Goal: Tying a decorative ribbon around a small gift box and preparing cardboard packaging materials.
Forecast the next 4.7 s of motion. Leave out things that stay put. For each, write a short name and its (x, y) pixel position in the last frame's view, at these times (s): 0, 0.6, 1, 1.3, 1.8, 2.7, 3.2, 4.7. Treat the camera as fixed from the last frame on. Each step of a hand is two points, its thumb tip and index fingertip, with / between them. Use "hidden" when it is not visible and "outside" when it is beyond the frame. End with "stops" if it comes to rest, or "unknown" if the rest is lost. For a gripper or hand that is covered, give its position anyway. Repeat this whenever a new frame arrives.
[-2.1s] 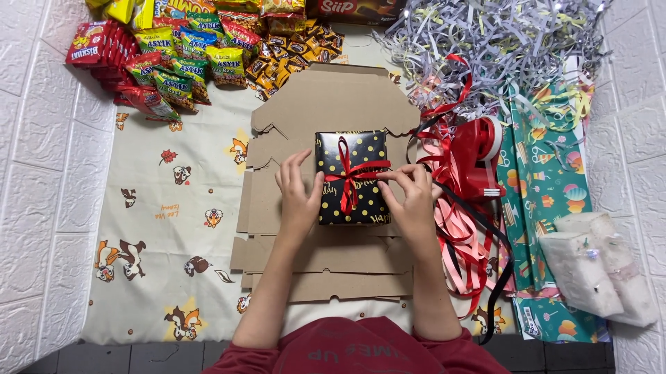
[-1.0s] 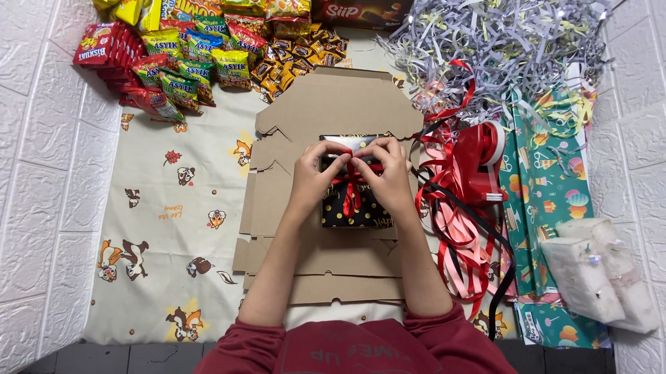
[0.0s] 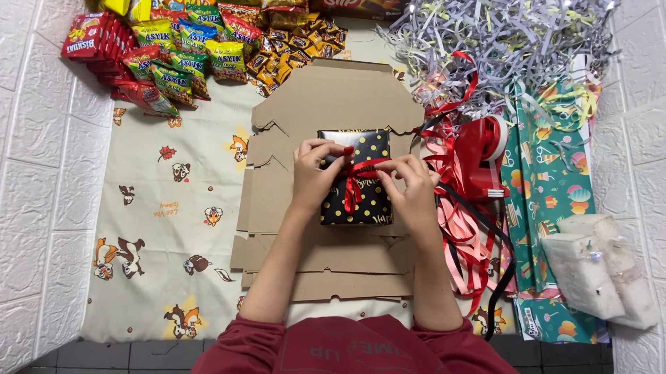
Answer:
left hand: (350, 157)/(347, 153) (360, 215)/(349, 203) (348, 211)/(338, 208) (341, 204)/(334, 208) (332, 203)/(336, 201) (349, 209)/(341, 204) (342, 207)/(340, 205) (325, 199)/(329, 199)
right hand: (376, 174)/(375, 167) (358, 196)/(365, 187) (365, 190)/(369, 186) (372, 181)/(377, 181) (384, 176)/(388, 175) (352, 187)/(347, 184) (350, 185)/(348, 182) (352, 182)/(359, 192)

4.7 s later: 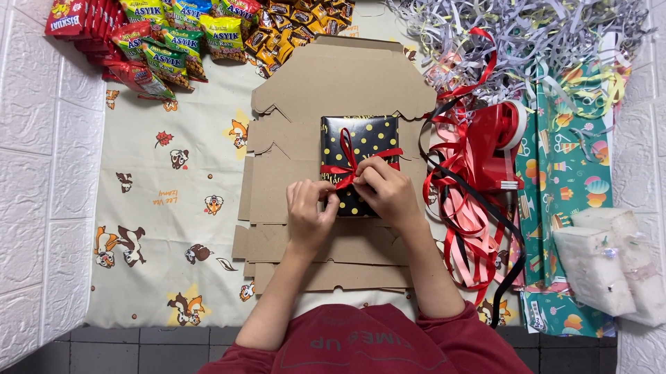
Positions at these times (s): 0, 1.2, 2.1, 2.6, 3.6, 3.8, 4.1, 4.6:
left hand: (329, 191)/(333, 191) (340, 199)/(339, 200) (347, 197)/(347, 196) (344, 202)/(336, 194) (337, 137)/(334, 124) (347, 175)/(340, 177) (352, 206)/(341, 207) (348, 207)/(340, 209)
right hand: (357, 174)/(364, 185) (347, 181)/(343, 173) (350, 173)/(353, 179) (377, 161)/(373, 160) (372, 185)/(366, 179) (362, 175)/(354, 175) (356, 173)/(355, 176) (351, 176)/(354, 170)

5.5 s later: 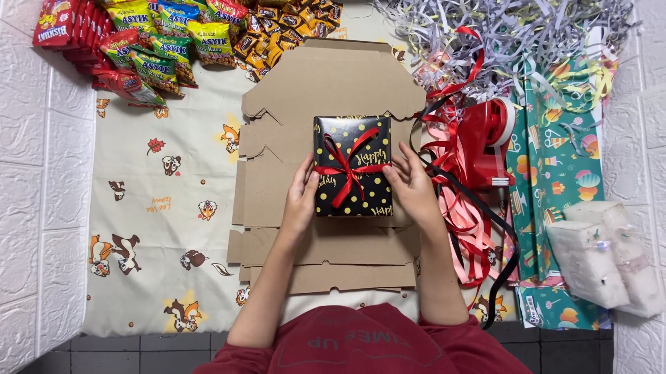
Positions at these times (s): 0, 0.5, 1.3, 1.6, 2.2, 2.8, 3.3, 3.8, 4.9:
left hand: (317, 174)/(312, 153) (328, 162)/(314, 144) (299, 177)/(295, 162) (296, 188)/(303, 178) (310, 191)/(304, 166) (326, 209)/(321, 178) (334, 206)/(326, 201) (323, 202)/(316, 206) (306, 171)/(301, 175)
right hand: (387, 169)/(404, 143) (378, 164)/(386, 149) (393, 169)/(401, 148) (400, 168)/(391, 165) (392, 176)/(386, 167) (377, 192)/(372, 171) (368, 186)/(360, 167) (364, 183)/(356, 170) (372, 184)/(363, 173)

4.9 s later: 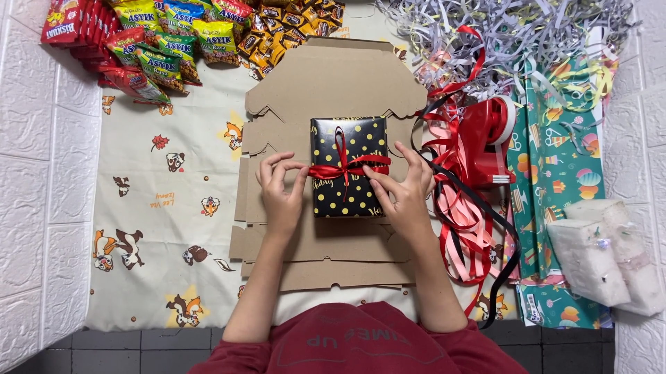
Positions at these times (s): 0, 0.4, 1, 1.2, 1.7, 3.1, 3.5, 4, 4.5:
left hand: (308, 168)/(303, 171) (323, 140)/(318, 141) (320, 139)/(316, 140) (321, 134)/(318, 135) (330, 134)/(324, 129) (322, 167)/(311, 132) (297, 169)/(294, 143) (302, 180)/(311, 169) (320, 183)/(326, 170)
right hand: (373, 181)/(364, 170) (374, 187)/(366, 177) (342, 147)/(341, 145) (358, 150)/(366, 149) (370, 150)/(377, 150) (401, 160)/(395, 129) (404, 158)/(401, 131) (385, 191)/(387, 169) (339, 196)/(360, 189)

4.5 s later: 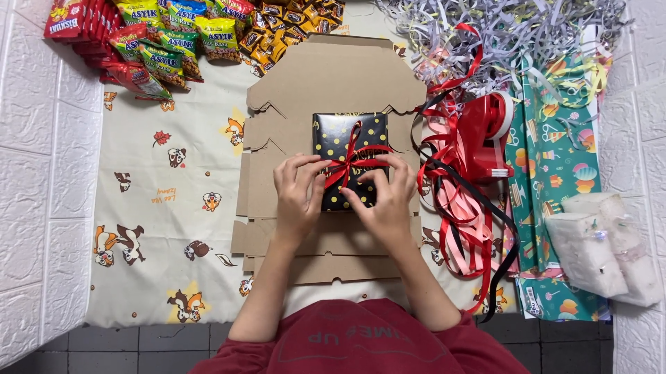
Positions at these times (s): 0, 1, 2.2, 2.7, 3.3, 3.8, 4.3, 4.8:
left hand: (323, 175)/(329, 162) (336, 179)/(336, 150) (346, 165)/(354, 158) (317, 155)/(308, 133) (308, 165)/(310, 135) (321, 169)/(311, 134) stops
right hand: (342, 188)/(362, 182) (367, 194)/(366, 183) (369, 169)/(361, 151) (351, 167)/(359, 135) (396, 159)/(399, 139) (396, 164)/(394, 146) (393, 164)/(392, 145) (397, 171)/(390, 151)

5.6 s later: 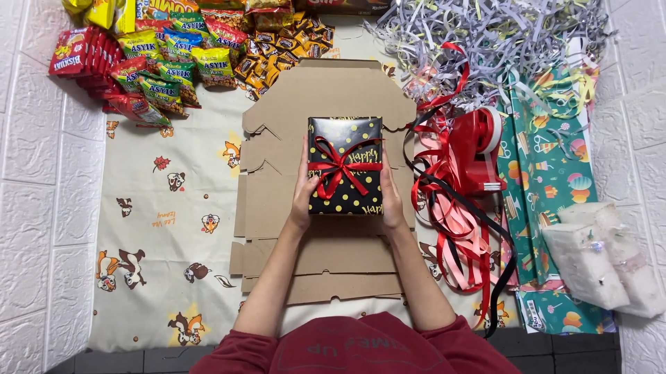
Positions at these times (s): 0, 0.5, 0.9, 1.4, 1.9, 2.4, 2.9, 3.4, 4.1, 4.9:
black polka-dot gift box with red ribbon bow: (344, 166) (340, 160) (303, 152) (215, 156) (134, 172) (129, 167) stops
flat brown cardboard box blank: (328, 168) (328, 168) (328, 168) (328, 168) (328, 168) (328, 168) (328, 168) (328, 168) (335, 152) (319, 155)
left hand: (318, 177)/(306, 137) (306, 173)/(299, 148) (256, 153)/(256, 129) (61, 168)/(78, 154) (209, 168)/(220, 166) (232, 178)/(239, 175) (296, 183)/(302, 173) (313, 207)/(313, 189) (343, 195)/(331, 162) (329, 197)/(314, 170)
right hand: (388, 171)/(386, 150) (373, 177)/(376, 164) (325, 185)/(335, 167) (233, 176)/(249, 136) (151, 186)/(172, 148) (172, 177)/(185, 144) (357, 178)/(354, 157) (422, 182)/(417, 172) (410, 189)/(408, 180) (392, 210)/(396, 204)

